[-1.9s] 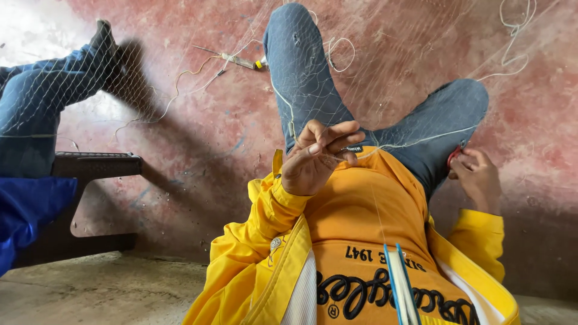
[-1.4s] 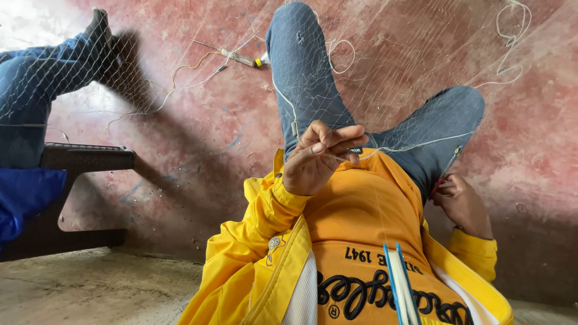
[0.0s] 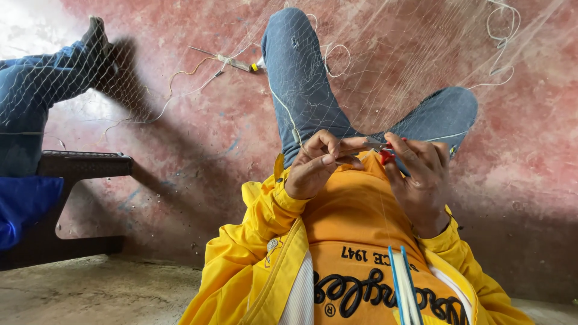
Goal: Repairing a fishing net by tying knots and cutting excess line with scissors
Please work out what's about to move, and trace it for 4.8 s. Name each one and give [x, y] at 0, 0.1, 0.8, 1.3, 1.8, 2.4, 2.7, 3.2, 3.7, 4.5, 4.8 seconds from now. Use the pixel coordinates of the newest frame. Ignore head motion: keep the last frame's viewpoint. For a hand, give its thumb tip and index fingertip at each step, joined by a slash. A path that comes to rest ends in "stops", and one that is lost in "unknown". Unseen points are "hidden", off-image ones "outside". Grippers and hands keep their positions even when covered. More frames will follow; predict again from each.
red-handled scissors: [385, 150] [385, 151] [456, 177] [447, 174] [450, 161] stops
translucent fishing net: [339, 101] [339, 102] [340, 99] [352, 97] [356, 97] [359, 95] [356, 96] [360, 99] [362, 99] [357, 100] [355, 100]
left hand: [330, 159]/[331, 156] [330, 158]/[330, 157] [301, 124]/[303, 122] [298, 125]/[302, 122] [293, 127]/[299, 124] [291, 122]/[304, 117] [285, 122]/[299, 117] [300, 133]/[320, 126] [306, 133]/[325, 125] [318, 130]/[324, 126] [312, 126]/[315, 123]
right hand: [384, 154]/[388, 136] [386, 154]/[387, 136] [452, 187]/[456, 172] [445, 184]/[446, 172] [451, 165]/[455, 151] [448, 172]/[450, 158] [451, 161]/[455, 150] [397, 156]/[401, 135] [361, 149]/[362, 129] [370, 129]/[374, 125] [368, 141]/[370, 140]

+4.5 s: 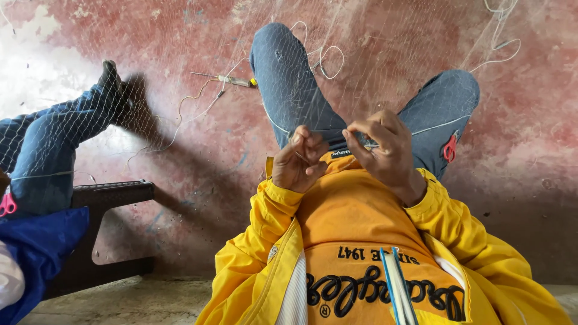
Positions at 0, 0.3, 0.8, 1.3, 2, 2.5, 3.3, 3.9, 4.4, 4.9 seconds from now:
blue netting needle: [397, 286] [397, 286] [397, 286] [397, 286] [366, 189] [350, 142] [346, 136] [355, 126] [400, 119] [383, 135]
translucent fishing net: [330, 105] [330, 104] [328, 104] [328, 105] [329, 104] [321, 104] [316, 104] [320, 104] stops
left hand: [300, 139]/[304, 134] [296, 134]/[297, 131] [297, 137]/[302, 136] [305, 143]/[305, 138] [307, 144]/[305, 146] [312, 152]/[312, 148] [312, 148]/[311, 144] [323, 145]/[322, 143] [315, 141]/[314, 138] [312, 143]/[316, 140]
right hand: [346, 131]/[348, 127] [348, 142]/[349, 141] [346, 146]/[345, 144] [360, 153]/[356, 140] [378, 213]/[354, 207] [343, 144]/[335, 135] [343, 140]/[340, 130] [351, 126]/[345, 122] [395, 124]/[388, 115] [368, 135]/[365, 129]

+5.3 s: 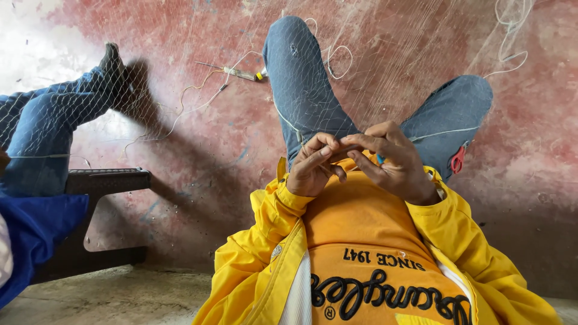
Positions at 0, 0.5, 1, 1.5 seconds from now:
blue netting needle: [379, 157] [390, 143] [369, 160] [388, 174]
right hand: [349, 151]/[348, 134] [393, 146]/[373, 122] [354, 149]/[349, 142] [357, 165]/[355, 164]

